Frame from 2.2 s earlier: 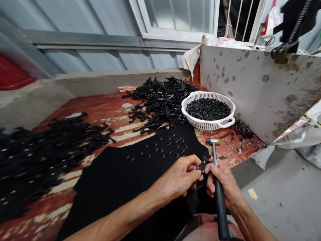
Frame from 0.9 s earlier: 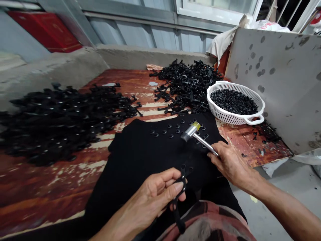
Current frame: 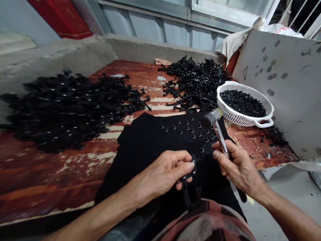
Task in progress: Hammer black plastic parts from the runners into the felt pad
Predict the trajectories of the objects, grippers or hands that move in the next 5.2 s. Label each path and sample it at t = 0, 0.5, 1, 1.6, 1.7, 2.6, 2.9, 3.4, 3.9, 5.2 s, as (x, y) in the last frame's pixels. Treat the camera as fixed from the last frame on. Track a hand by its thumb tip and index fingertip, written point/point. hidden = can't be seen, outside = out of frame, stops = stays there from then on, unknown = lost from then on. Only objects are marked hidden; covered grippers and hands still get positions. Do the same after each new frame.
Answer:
small mallet with yellow and black tips: (226, 153) (245, 169) (240, 181) (238, 184) (237, 184) (240, 177) (233, 165) (224, 158) (239, 162) (248, 172)
black plastic hinged linkage: (191, 172) (190, 171) (193, 163) (193, 163) (193, 163) (192, 163) (191, 163) (190, 164) (193, 161) (209, 159)
left hand: (202, 164)/(191, 172) (200, 162)/(193, 172) (205, 158)/(196, 160) (204, 155)/(195, 158) (203, 155)/(195, 158) (206, 157)/(195, 163) (205, 159)/(194, 164) (205, 159)/(194, 165) (206, 157)/(194, 162) (215, 148)/(211, 155)
right hand: (212, 151)/(211, 155) (241, 167)/(231, 166) (242, 186)/(233, 177) (239, 186)/(229, 180) (239, 186)/(228, 181) (242, 187)/(238, 167) (240, 182)/(236, 157) (240, 180)/(230, 156) (243, 177)/(238, 153) (248, 178)/(244, 162)

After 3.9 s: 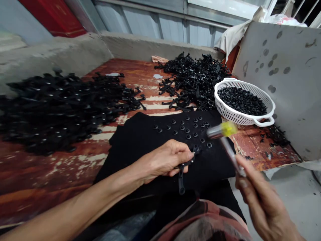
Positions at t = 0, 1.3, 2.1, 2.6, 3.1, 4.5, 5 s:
small mallet with yellow and black tips: (237, 165) (247, 174) (235, 155) (250, 163) hidden (237, 169) (237, 169)
black plastic hinged linkage: (187, 163) (205, 161) (204, 162) (203, 161) (185, 153) (178, 148) (178, 148)
left hand: (201, 159)/(189, 165) (212, 149)/(207, 157) (211, 149)/(207, 157) (209, 149)/(207, 158) (194, 160)/(187, 155) (184, 138)/(182, 146) (184, 137)/(182, 146)
right hand: (240, 181)/(236, 155) (247, 181)/(243, 163) (245, 176)/(240, 155) (249, 178)/(249, 155) unknown

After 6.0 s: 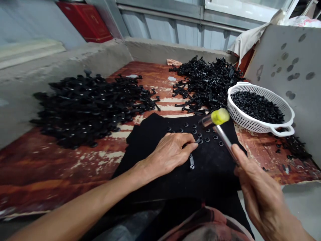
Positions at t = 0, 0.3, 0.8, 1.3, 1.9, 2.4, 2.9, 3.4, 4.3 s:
small mallet with yellow and black tips: (234, 154) (232, 151) (247, 169) (248, 176) (247, 176) (247, 176) (246, 176) (246, 176) (245, 158)
left hand: (196, 144)/(193, 152) (196, 144)/(193, 153) (187, 158)/(199, 156) (200, 144)/(199, 150) (200, 141)/(199, 147) stops
right hand: (240, 175)/(232, 148) (241, 176)/(230, 147) (247, 182)/(248, 158) (248, 186)/(248, 163) (246, 187)/(247, 164) (245, 187)/(246, 164) (245, 188)/(246, 165) (245, 187)/(246, 164) (247, 173)/(243, 147)

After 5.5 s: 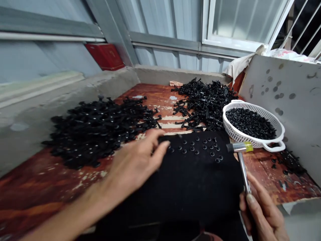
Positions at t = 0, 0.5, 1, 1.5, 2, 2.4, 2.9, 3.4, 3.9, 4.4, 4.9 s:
small mallet with yellow and black tips: (247, 186) (246, 184) (246, 182) (242, 186) (231, 188) (245, 180) (235, 178) (258, 192) (255, 194) (253, 191) (250, 183)
black plastic hinged linkage: hidden hidden (198, 149) (226, 181) (219, 186) (219, 192) (214, 187) (203, 165) stops
left hand: (165, 140)/(162, 133) (187, 124)/(190, 123) (206, 144)/(202, 146) (223, 182)/(223, 177) (229, 190)/(228, 184) (228, 182)/(219, 186) (226, 182)/(220, 179) (212, 163)/(205, 162) stops

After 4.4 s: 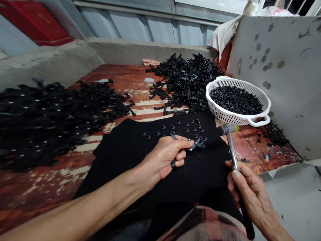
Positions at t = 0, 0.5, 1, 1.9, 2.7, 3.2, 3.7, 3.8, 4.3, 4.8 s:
small mallet with yellow and black tips: (236, 167) (232, 161) (222, 148) (242, 160) (242, 168) (240, 168) (235, 161) (233, 160) (241, 153) (233, 160)
black plastic hinged linkage: (185, 147) (184, 147) (184, 147) (184, 148) (199, 150) (199, 150) (198, 152) (199, 150) (198, 150) (199, 158)
left hand: (194, 144)/(188, 143) (195, 145)/(186, 144) (196, 143)/(185, 144) (193, 145)/(185, 147) (204, 138)/(197, 149) (204, 139)/(196, 150) (201, 141)/(195, 151) (202, 141)/(195, 151) (202, 141)/(196, 151) (201, 153)/(203, 153)
right hand: (232, 169)/(224, 165) (233, 173)/(227, 149) (236, 171)/(225, 148) (242, 172)/(238, 148) (242, 174)/(238, 157) (242, 173)/(238, 157) (238, 170)/(231, 150) (237, 171)/(230, 150) (244, 171)/(243, 146) (228, 163)/(223, 148)

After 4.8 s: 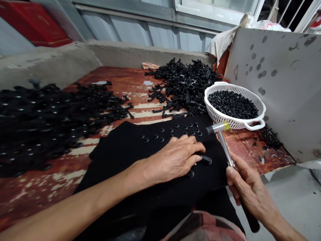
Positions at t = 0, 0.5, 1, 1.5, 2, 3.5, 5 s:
small mallet with yellow and black tips: (230, 163) (213, 163) (220, 162) (227, 165) (226, 165) (214, 147) (210, 145)
black plastic hinged linkage: (197, 161) (193, 165) (186, 157) (186, 151) stops
left hand: (199, 156)/(201, 156) (195, 155)/(187, 158) (191, 151)/(187, 156) (191, 144)/(185, 152) (192, 146)/(185, 150) (192, 148)/(186, 152) (191, 149)/(184, 153)
right hand: (225, 166)/(220, 151) (207, 165)/(206, 172) (216, 164)/(211, 159) (223, 167)/(218, 160) (222, 167)/(216, 161) (227, 167)/(215, 143) (227, 169)/(212, 145)

